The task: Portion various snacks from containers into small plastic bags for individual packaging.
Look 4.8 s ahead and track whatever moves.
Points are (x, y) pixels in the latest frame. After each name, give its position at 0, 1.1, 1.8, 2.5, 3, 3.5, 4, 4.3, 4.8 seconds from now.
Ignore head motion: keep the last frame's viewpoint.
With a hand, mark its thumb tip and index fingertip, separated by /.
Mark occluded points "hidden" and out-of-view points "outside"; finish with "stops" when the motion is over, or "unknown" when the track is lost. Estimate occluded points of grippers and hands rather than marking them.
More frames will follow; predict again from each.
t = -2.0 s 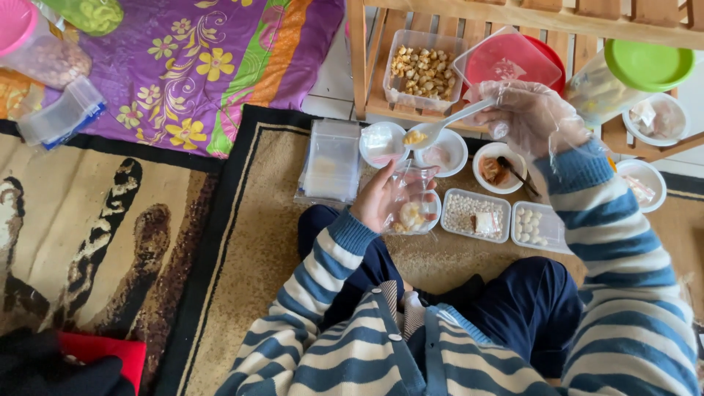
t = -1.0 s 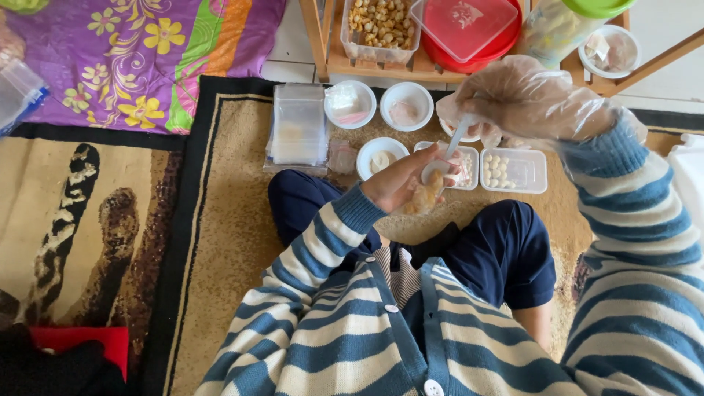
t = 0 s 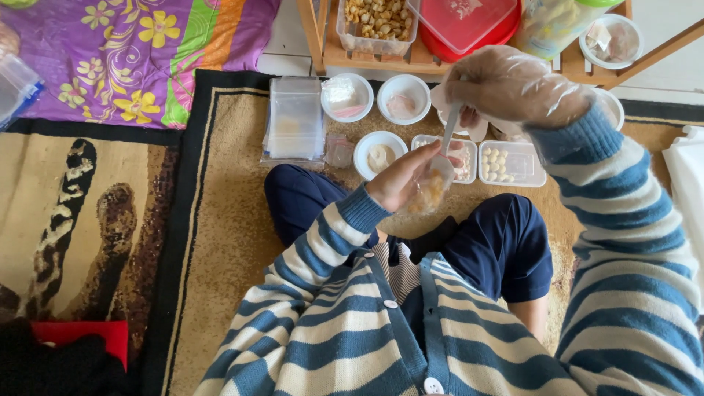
white plastic spoon: (447, 141) (448, 132) (474, 65) (495, 79) (476, 52) (463, 56) (467, 45) (426, 9) (411, 16)
small plastic bag of snacks: (428, 187) (423, 182) (412, 179) (365, 191) (367, 187) (365, 187) (364, 188) (365, 188) (369, 177)
clear square container lid: (463, 11) (463, 11) (463, 11) (473, 16) (423, 16) (398, 10) (397, 5) (395, 2) outside
left hand: (438, 143)/(462, 146) (430, 145)/(452, 144) (404, 145)/(432, 140) (353, 159)/(372, 155) (355, 158)/(375, 155) (352, 162)/(369, 157) (352, 162)/(370, 157) (352, 161)/(372, 156) (367, 157)/(378, 142)
right hand: (452, 87)/(456, 111) (457, 72)/(463, 96) (537, 4)/(526, 15) (448, 71)/(455, 50) (428, 53)/(424, 60) (413, 63)/(410, 62) (415, 49)/(414, 50) (378, 46)/(379, 35) (389, 50)/(392, 23)

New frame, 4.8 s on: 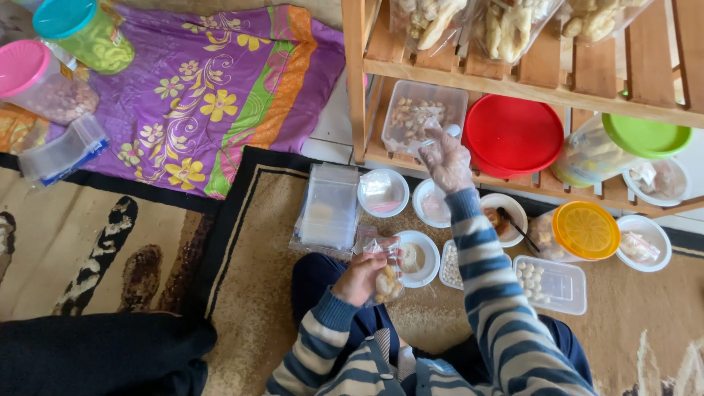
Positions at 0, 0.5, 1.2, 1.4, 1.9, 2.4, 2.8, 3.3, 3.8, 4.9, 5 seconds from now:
white plastic spoon: (442, 135) (419, 165) stops
small plastic bag of snacks: (386, 276) (421, 269) (434, 276) (432, 277) (440, 278) (440, 280) (432, 282) (423, 283) (427, 284) (434, 284) (435, 283)
left hand: (387, 258)/(399, 240) (427, 267)/(428, 262) (429, 272)/(429, 262) (425, 270)/(425, 261) (435, 276)/(432, 267) (435, 277)/(434, 273) (432, 273)/(432, 272) (423, 267)/(420, 272) (420, 266)/(414, 267) (431, 272)/(427, 273) (437, 276)/(432, 276)
right hand: (418, 153)/(423, 130) (427, 258)/(431, 262) (440, 265)/(451, 277) (438, 268)/(449, 279) (444, 270)/(453, 282) (436, 271)/(451, 278) (429, 277)/(441, 277) (427, 274)/(443, 279) (442, 278)/(461, 284) (441, 280)/(451, 277) (434, 281)/(443, 277)

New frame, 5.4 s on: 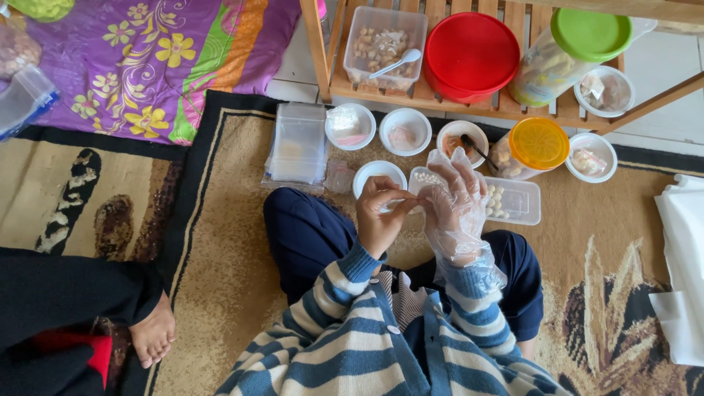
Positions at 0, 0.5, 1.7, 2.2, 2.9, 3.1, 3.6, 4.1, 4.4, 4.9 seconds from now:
small plastic bag of snacks: (416, 202) (420, 203) (411, 202) (420, 204) (431, 211) (429, 211) (435, 220) (426, 219) (420, 209) (421, 210)
left hand: (417, 197)/(413, 197) (410, 197)/(406, 196) (397, 194)/(392, 191) (414, 195)/(410, 190) (439, 229)/(438, 214) (437, 230)/(439, 217) (434, 243)/(438, 218) (423, 228)/(415, 205) (419, 213)/(402, 195) (420, 210)/(405, 181)
right hand: (414, 194)/(424, 199) (422, 199)/(435, 202) (434, 195)/(447, 200) (427, 201)/(433, 204) (447, 192)/(447, 197) (449, 192)/(453, 196) (452, 192)/(459, 182) (427, 203)/(426, 210) (428, 201)/(427, 205) (424, 202)/(421, 202)

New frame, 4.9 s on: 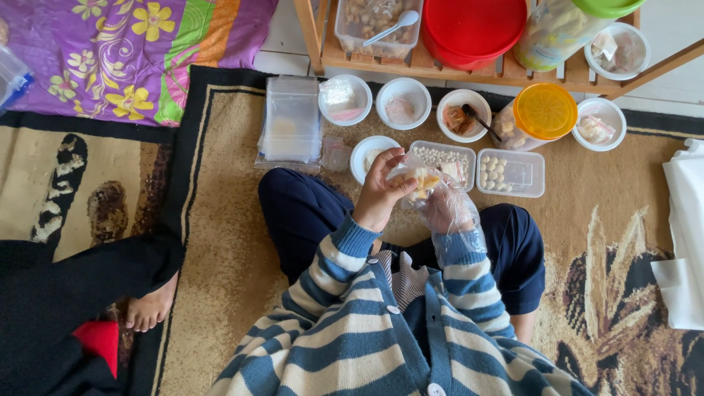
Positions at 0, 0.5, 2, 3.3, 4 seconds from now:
small plastic bag of snacks: (418, 180) (421, 180) (403, 165) (460, 169) (481, 191)
left hand: (417, 181)/(401, 150) (422, 182)/(407, 152) (404, 168)/(389, 155) (346, 172)/(336, 160) (311, 167)/(295, 158)
right hand: (421, 171)/(418, 173) (423, 173)/(417, 168) (389, 167)/(399, 164) (455, 171)/(470, 162) (336, 180)/(341, 167)

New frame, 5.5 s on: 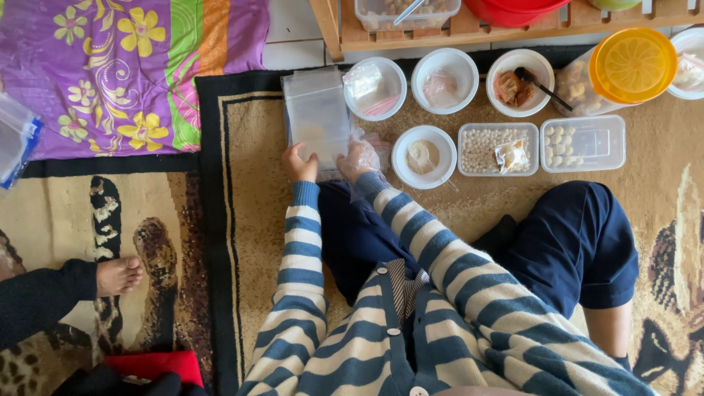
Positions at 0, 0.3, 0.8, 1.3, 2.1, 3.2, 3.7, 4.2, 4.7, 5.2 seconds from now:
small plastic bag of snacks: (510, 155) (510, 155) (510, 155) (510, 155) (510, 155) (510, 155) (494, 150) (484, 149) (480, 153) (480, 153)
large clear zip pouch: (317, 118) (321, 117) (323, 122) (331, 123) (335, 123) (337, 129) (287, 154) (350, 171) (492, 254) (445, 381)
left hand: (315, 154)/(303, 144) (312, 154)/(301, 144) (306, 151)/(283, 144) (297, 154)/(279, 140) (306, 152)/(283, 141) (287, 151)/(283, 149) (250, 170)/(246, 168) (286, 168)/(286, 167) (369, 184)/(370, 169) (363, 174)/(371, 157)
right hand: (338, 155)/(350, 137) (334, 155)/(347, 136) (346, 143)/(348, 136) (342, 144)/(348, 121) (335, 155)/(352, 130) (353, 162)/(357, 135) (518, 140)/(528, 130) (473, 143)/(491, 122) (456, 140)/(446, 136) (449, 149)/(439, 153)

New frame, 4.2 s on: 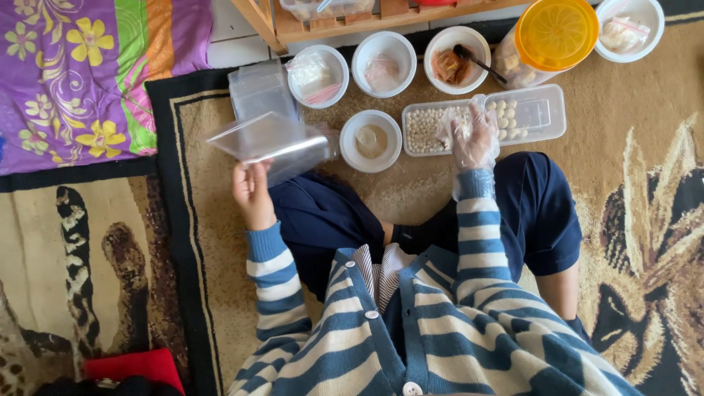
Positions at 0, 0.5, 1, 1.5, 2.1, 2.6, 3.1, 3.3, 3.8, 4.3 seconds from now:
small plastic bag of snacks: (453, 128) (431, 126) stops
large clear zip pouch: (272, 147) (388, 145) (381, 162) (379, 165) (372, 166) (383, 189) (332, 182) (332, 170) (334, 129) (340, 134)
left hand: (259, 162)/(260, 161) (341, 172)/(341, 157) (329, 161)/(335, 143) (327, 158)/(331, 140) (331, 158)/(339, 142) (348, 165)/(363, 153) (365, 166)/(386, 164) (370, 173)/(393, 177) (352, 155)/(310, 131) (358, 149)/(311, 120)
right hand: (449, 124)/(466, 101) (426, 121)/(417, 118) (417, 130)/(408, 135) (415, 133)/(407, 145) (404, 162)/(398, 135) (391, 193)/(380, 179) (384, 193)/(365, 182) (388, 197)/(371, 179) (386, 187)/(374, 141) (360, 152)/(366, 106)

